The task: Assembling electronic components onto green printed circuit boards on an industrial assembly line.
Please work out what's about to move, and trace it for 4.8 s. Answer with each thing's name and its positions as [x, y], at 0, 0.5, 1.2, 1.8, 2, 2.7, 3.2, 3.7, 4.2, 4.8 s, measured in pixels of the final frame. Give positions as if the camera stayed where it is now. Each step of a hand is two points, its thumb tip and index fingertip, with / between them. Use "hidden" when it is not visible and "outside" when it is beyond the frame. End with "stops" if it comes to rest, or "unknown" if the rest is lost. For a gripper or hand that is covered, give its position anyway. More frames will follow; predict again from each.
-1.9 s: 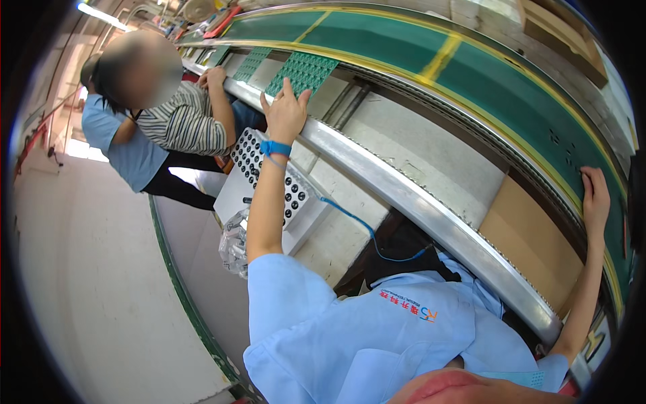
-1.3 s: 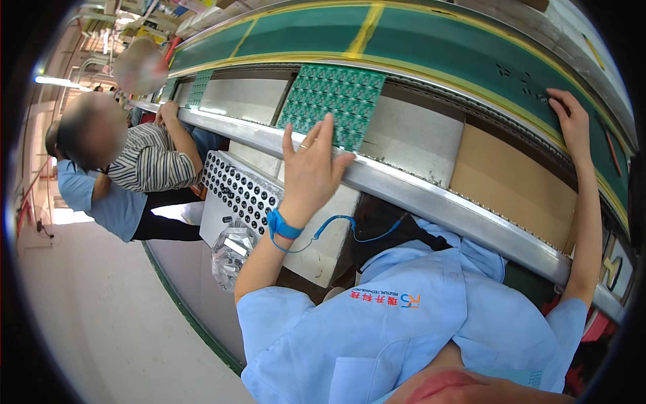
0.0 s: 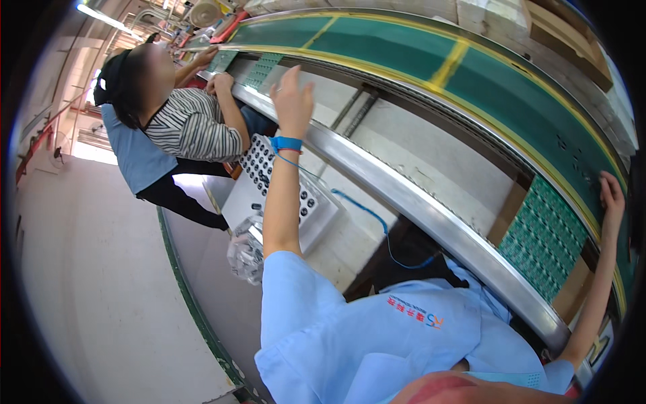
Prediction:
green circuit board panel: [262, 70] [265, 68] [277, 68] [326, 87] [374, 110] [505, 198] [529, 221] stops
left hand: [312, 87]/[300, 70] [261, 77]/[240, 77] [269, 77]/[252, 80] [322, 105]/[306, 96] [371, 141]/[357, 115] [474, 264]/[493, 215] [548, 158]/[554, 149] [543, 132]/[541, 125] [546, 116]/[543, 113] [530, 129]/[531, 127]
right hand: [605, 183]/[603, 174] [607, 202]/[606, 193] [593, 198]/[594, 193] [587, 177]/[590, 175] [585, 176]/[588, 172] [586, 169]/[587, 166] [576, 191]/[576, 191] [535, 222]/[538, 221] [527, 219]/[529, 221] [560, 164]/[563, 149]

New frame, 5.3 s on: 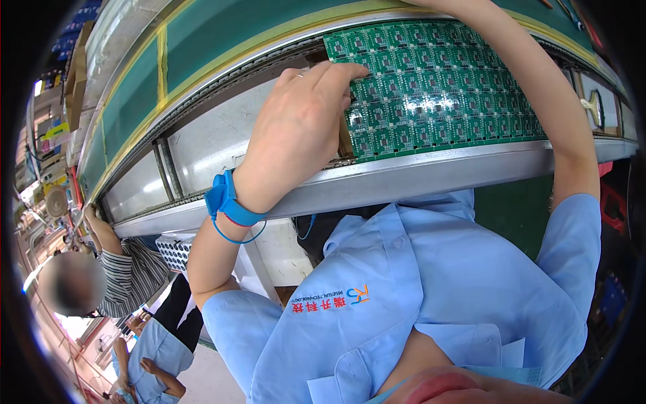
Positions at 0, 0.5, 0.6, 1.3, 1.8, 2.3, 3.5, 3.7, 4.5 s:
left hand: [339, 100]/[365, 76] [360, 100]/[388, 77] [355, 101]/[385, 77] outside outside [314, 15]/[318, 10] [375, 126]/[400, 103] [329, 2]/outside outside
right hand: outside outside [412, 35]/[403, 26] [429, 116]/[430, 114] [429, 110]/[430, 110] [434, 114]/[435, 114] outside outside [439, 112]/[421, 99]

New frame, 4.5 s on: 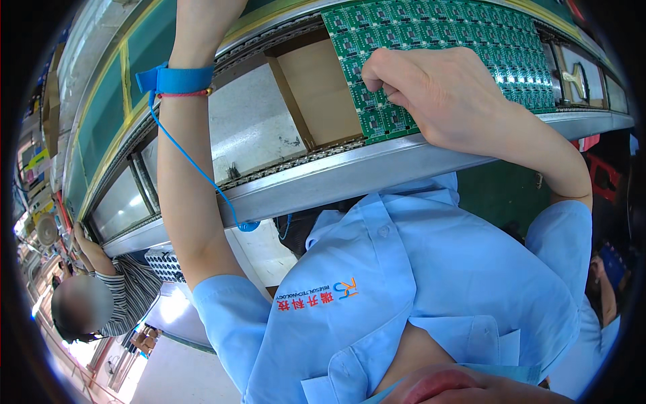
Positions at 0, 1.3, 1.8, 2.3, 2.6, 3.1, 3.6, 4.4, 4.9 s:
green circuit board panel: [389, 48] [389, 48] [389, 48] [389, 48] [389, 48] [389, 48] [389, 48] [426, 55] [544, 57]
left hand: outside [399, 133]/[422, 113] outside outside outside [398, 132]/[437, 108] [413, 131]/[443, 102] [223, 46]/[218, 30] [178, 77]/[179, 59]
right hand: [405, 93]/[382, 82] outside [443, 94]/[445, 86] [454, 122]/[460, 124] [473, 123]/[476, 116] [480, 129]/[482, 114] [469, 153]/[479, 145] [413, 148]/[420, 144] [534, 95]/[538, 95]

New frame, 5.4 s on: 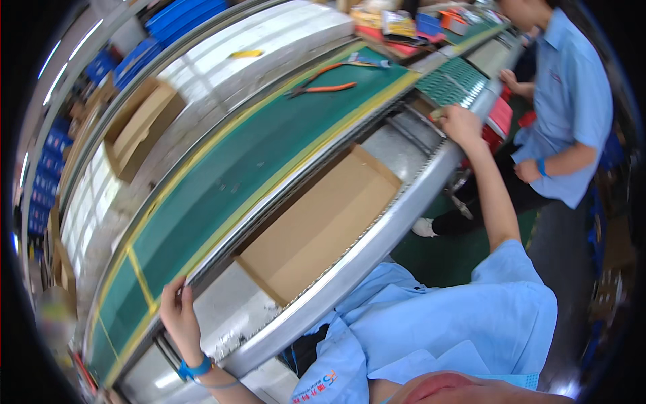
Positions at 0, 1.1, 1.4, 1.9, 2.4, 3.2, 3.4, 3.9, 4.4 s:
left hand: [185, 288]/[183, 279] [145, 301]/[143, 296] [135, 307]/[134, 302] [118, 322]/[115, 320] [135, 400]/[133, 384] [129, 396]/[127, 379] [128, 394]/[125, 378] [128, 394]/[124, 378] [99, 346]/[101, 329]
right hand: [445, 118]/[447, 116] [261, 147]/[251, 153] [249, 142]/[247, 144] [215, 148]/[213, 150] [220, 144]/[218, 146] stops

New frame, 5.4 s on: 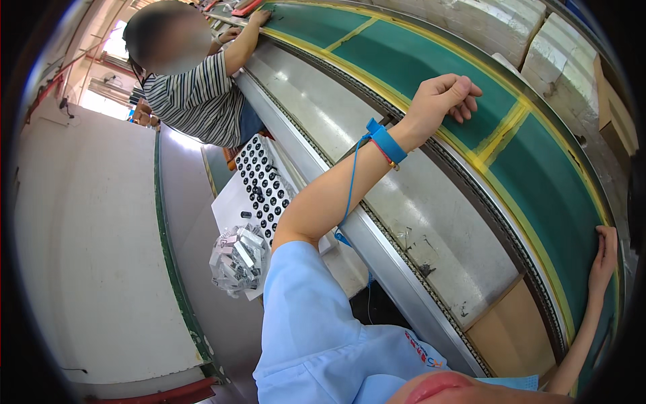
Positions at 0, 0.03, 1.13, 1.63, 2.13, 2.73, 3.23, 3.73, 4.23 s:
small black electronic component: hidden hidden hidden hidden hidden hidden [491, 104] [476, 86] hidden
left hand: [466, 78]/[477, 96] [466, 78]/[477, 96] [443, 61]/[448, 65] [355, 41]/[357, 29] [467, 102]/[482, 93] [492, 98]/[488, 91] [562, 207]/[569, 203] [477, 100]/[474, 90] [538, 154]/[545, 147]

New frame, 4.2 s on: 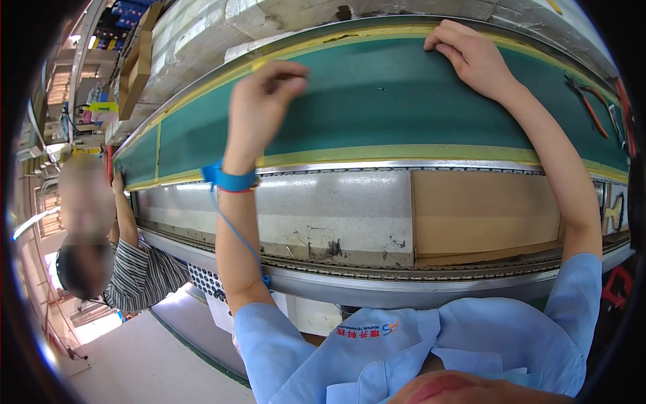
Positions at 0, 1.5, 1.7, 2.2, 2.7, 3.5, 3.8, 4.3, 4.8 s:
left hand: [297, 84]/[300, 70] [355, 65]/[351, 58] [364, 62]/[366, 58] [372, 60]/[369, 57] [371, 56]/[373, 53] [366, 57]/[369, 49] [362, 54]/[366, 48] stops
right hand: [440, 44]/[434, 44] [443, 91]/[425, 82] [424, 128]/[397, 105] [479, 94]/[460, 75] [479, 80]/[463, 60] [480, 79]/[467, 61] unknown

